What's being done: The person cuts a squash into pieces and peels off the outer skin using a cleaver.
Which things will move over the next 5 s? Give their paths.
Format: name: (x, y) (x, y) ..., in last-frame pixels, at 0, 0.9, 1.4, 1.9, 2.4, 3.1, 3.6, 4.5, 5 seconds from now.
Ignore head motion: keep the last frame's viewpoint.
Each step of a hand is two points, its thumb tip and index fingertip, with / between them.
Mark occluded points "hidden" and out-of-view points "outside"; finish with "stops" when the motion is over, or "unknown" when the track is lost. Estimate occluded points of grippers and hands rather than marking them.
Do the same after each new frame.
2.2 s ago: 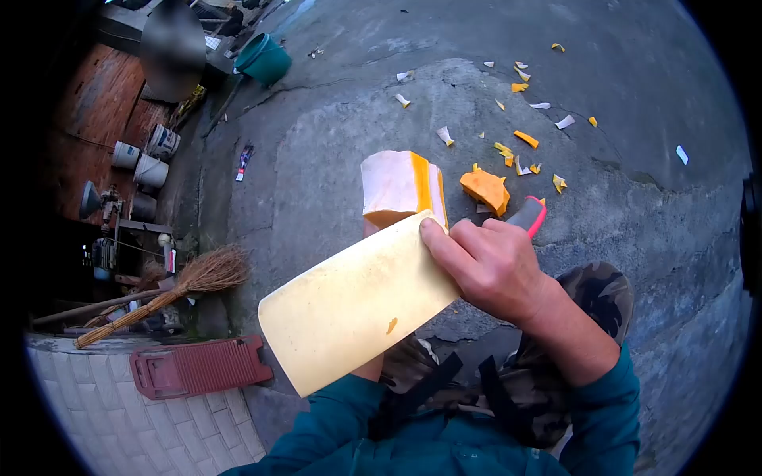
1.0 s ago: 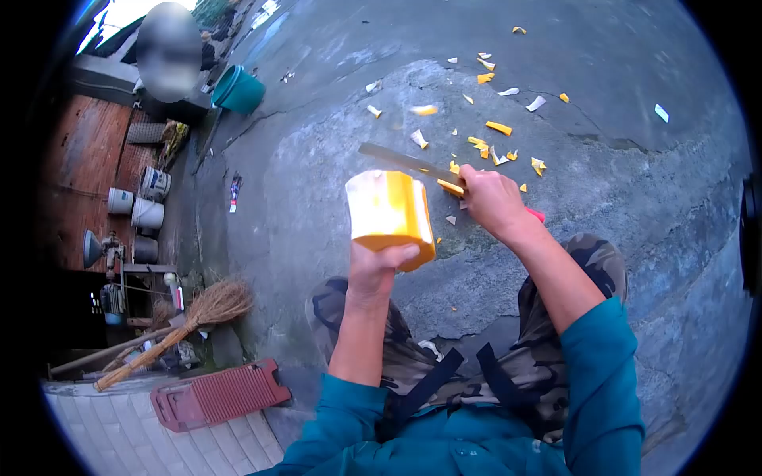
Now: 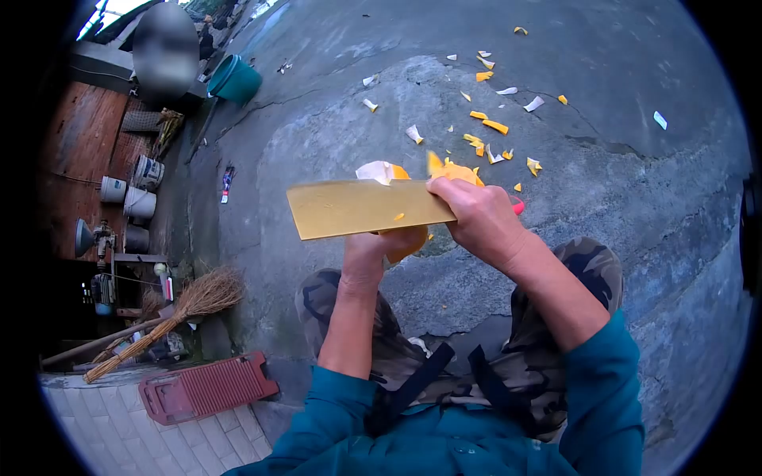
cleaver with red and grey handle: (375, 207) (387, 187) (348, 271) (362, 281) (362, 285) (393, 200) (358, 275) (357, 270) (397, 166)
large partly peeled squash piece: (386, 175) (394, 224) (369, 186) (377, 200) (382, 197) (391, 237) (380, 195) (382, 189) (380, 210)
left hand: (413, 228)/(395, 192) (408, 225)/(386, 181) (381, 210)/(366, 184) (400, 211)/(368, 182) (412, 216)/(376, 177) (405, 237)/(384, 193) (395, 206)/(373, 181) (385, 199)/(372, 176) (398, 230)/(375, 182)
right hand: (444, 203)/(440, 194) (446, 192)/(440, 183) (423, 222)/(412, 206) (435, 230)/(425, 220) (433, 235)/(420, 219) (453, 194)/(448, 185) (427, 223)/(423, 215) (432, 225)/(424, 214) (453, 189)/(449, 181)

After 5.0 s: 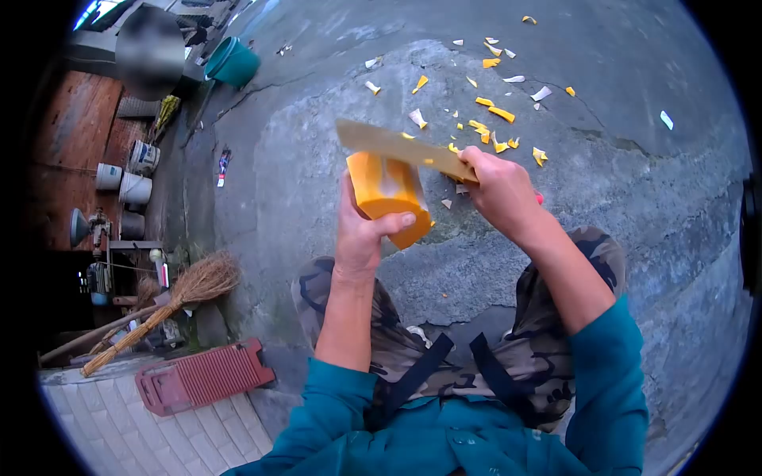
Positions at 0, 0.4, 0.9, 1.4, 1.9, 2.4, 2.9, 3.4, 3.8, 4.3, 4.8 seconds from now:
cleaver with red and grey handle: (407, 150) (366, 280) (384, 268) (411, 182) (360, 244) (406, 137) (383, 266) (389, 224) (400, 148) (376, 242) (379, 289)
large partly peeled squash piece: (388, 196) (386, 180) (386, 184) (368, 211) (378, 169) (412, 193) (384, 182) (391, 177) (380, 201) (379, 167) (398, 181)
left hand: (407, 217)/(383, 166) (372, 201)/(383, 170) (360, 202)/(376, 172) (356, 208)/(374, 168) (351, 208)/(356, 178) (438, 228)/(396, 164) (383, 219)/(391, 167) (379, 221)/(401, 170) (348, 208)/(384, 163) (342, 195)/(387, 166) (357, 202)/(395, 166)
right hand: (464, 177)/(461, 168) (438, 220)/(423, 205) (448, 216)/(445, 206) (472, 175)/(468, 167) (435, 208)/(433, 197) (463, 166)/(462, 160) (444, 206)/(447, 197) (462, 185)/(457, 175) (457, 179)/(457, 168) (449, 200)/(443, 184) (448, 219)/(444, 205)

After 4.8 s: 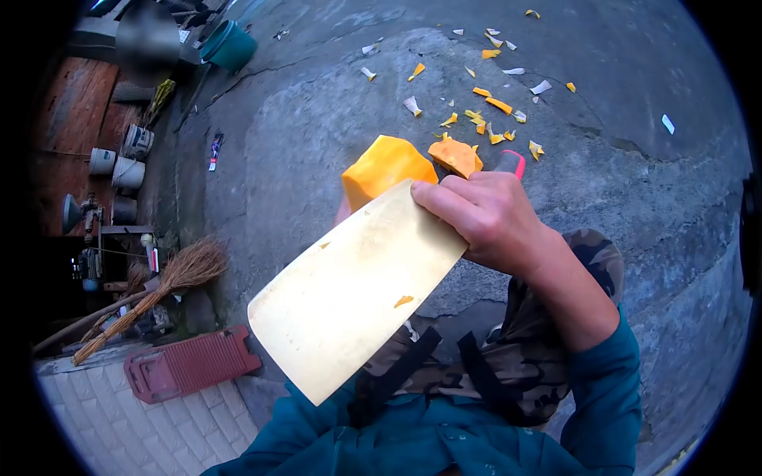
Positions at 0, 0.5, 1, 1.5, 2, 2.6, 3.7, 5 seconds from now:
cleaver with red and grey handle: (360, 283) (430, 108) (351, 261) (358, 263) (370, 232) (387, 202) (375, 191) (361, 242)
large partly peeled squash piece: (386, 169) (391, 199) (366, 164) (372, 158) (376, 158) (379, 155) (351, 150) (347, 157)
left hand: (341, 190)/(384, 153) (363, 217)/(399, 151) (319, 178)/(371, 153) (315, 199)/(367, 175) (350, 184)/(383, 162) (349, 187)/(378, 169) (321, 183)/(354, 153) (327, 199)/(367, 171)
right hand: (437, 211)/(432, 197) (483, 153)/(482, 142) (427, 212)/(419, 195) (433, 208)/(431, 195) (445, 200)/(442, 187) (442, 188)/(439, 176) (443, 180)/(440, 170) (432, 196)/(425, 179)

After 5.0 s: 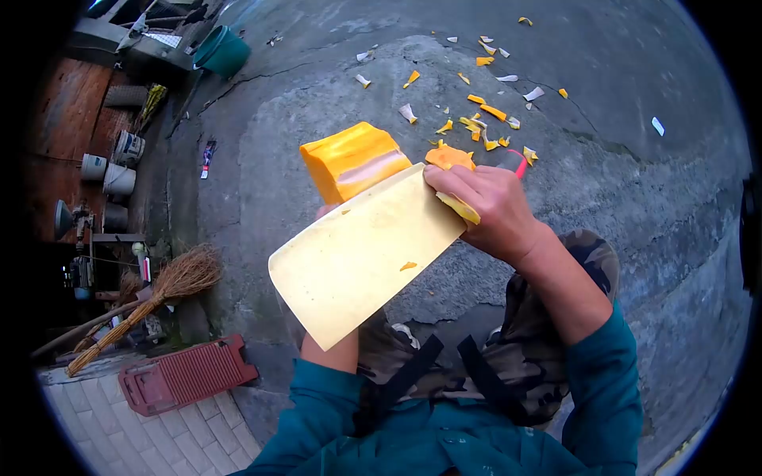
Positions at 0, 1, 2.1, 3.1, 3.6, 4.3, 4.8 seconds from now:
cleaver with red and grey handle: (369, 250) (415, 134) (356, 276) (388, 202) (365, 232) (376, 215) (380, 171)
large partly peeled squash piece: (354, 163) (360, 197) (375, 166) (366, 161) (378, 162) (392, 164) (372, 223)
left hand: (334, 206)/(373, 178) (324, 223)/(365, 165) (345, 205)/(386, 180) (327, 190)/(367, 165) (335, 195)/(360, 170) (351, 184)/(393, 169) (329, 197)/(362, 162)
right hand: (440, 202)/(435, 184) (471, 161)/(470, 154) (434, 220)/(429, 201) (446, 191)/(438, 174) (437, 202)/(429, 186) (445, 186)/(442, 172) (455, 173)/(456, 165)

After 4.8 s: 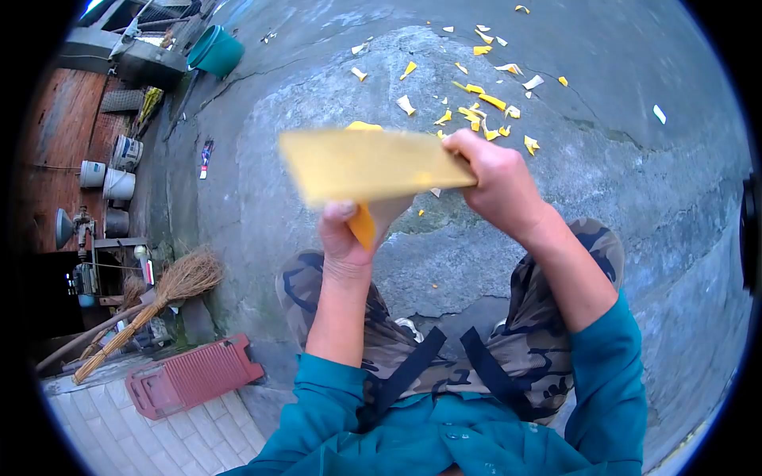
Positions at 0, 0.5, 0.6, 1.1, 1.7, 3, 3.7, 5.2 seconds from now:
cleaver with red and grey handle: (377, 164) (366, 276) (373, 277) (397, 182) (383, 193) (395, 108) (355, 273) (404, 129)
large partly peeled squash piece: (371, 218) (370, 171) (372, 171) (354, 169) (366, 150) (318, 196) (339, 176) (325, 180)
left hand: (326, 193)/(359, 156) (349, 204)/(399, 184) (362, 205)/(402, 189) (319, 191)/(365, 156) (331, 189)/(380, 152) (307, 225)/(313, 169) (314, 217)/(360, 184) (340, 212)/(318, 155)
right hand: (455, 164)/(456, 155) (438, 214)/(439, 203) (439, 211)/(440, 200) (455, 169)/(451, 158) (454, 167)/(450, 158) (419, 162)/(416, 155) (424, 207)/(422, 200) (410, 165)/(409, 187)

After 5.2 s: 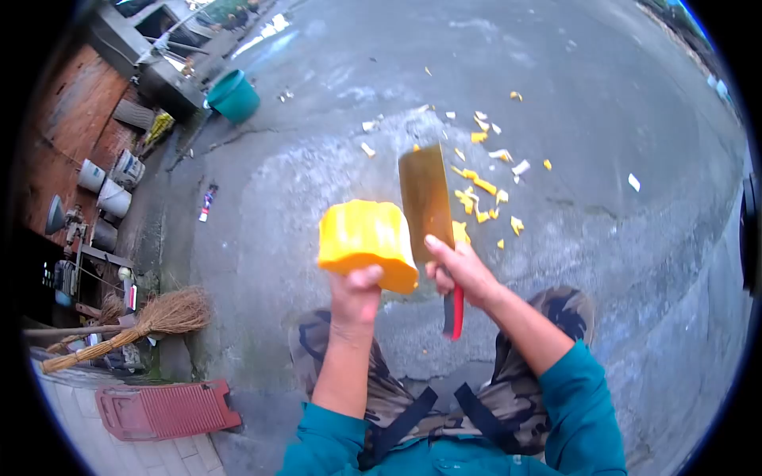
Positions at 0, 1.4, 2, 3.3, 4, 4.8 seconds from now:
cleaver with red and grey handle: (429, 207) (475, 156) (371, 329) (398, 254) (432, 199) (372, 345)
large partly peeled squash piece: (367, 242) (451, 287) (386, 239) (396, 225) (415, 269) (375, 244)
left hand: (379, 270)/(360, 220) (424, 287)/(450, 254) (381, 307)/(383, 249) (421, 287)/(397, 230) (428, 305)/(410, 245) (372, 280)/(362, 241)
right hand: (431, 238)/(426, 257) (458, 264)/(459, 232) (450, 292)/(438, 270) (459, 263)/(458, 251) (465, 241)/(466, 235) (444, 298)/(437, 277)

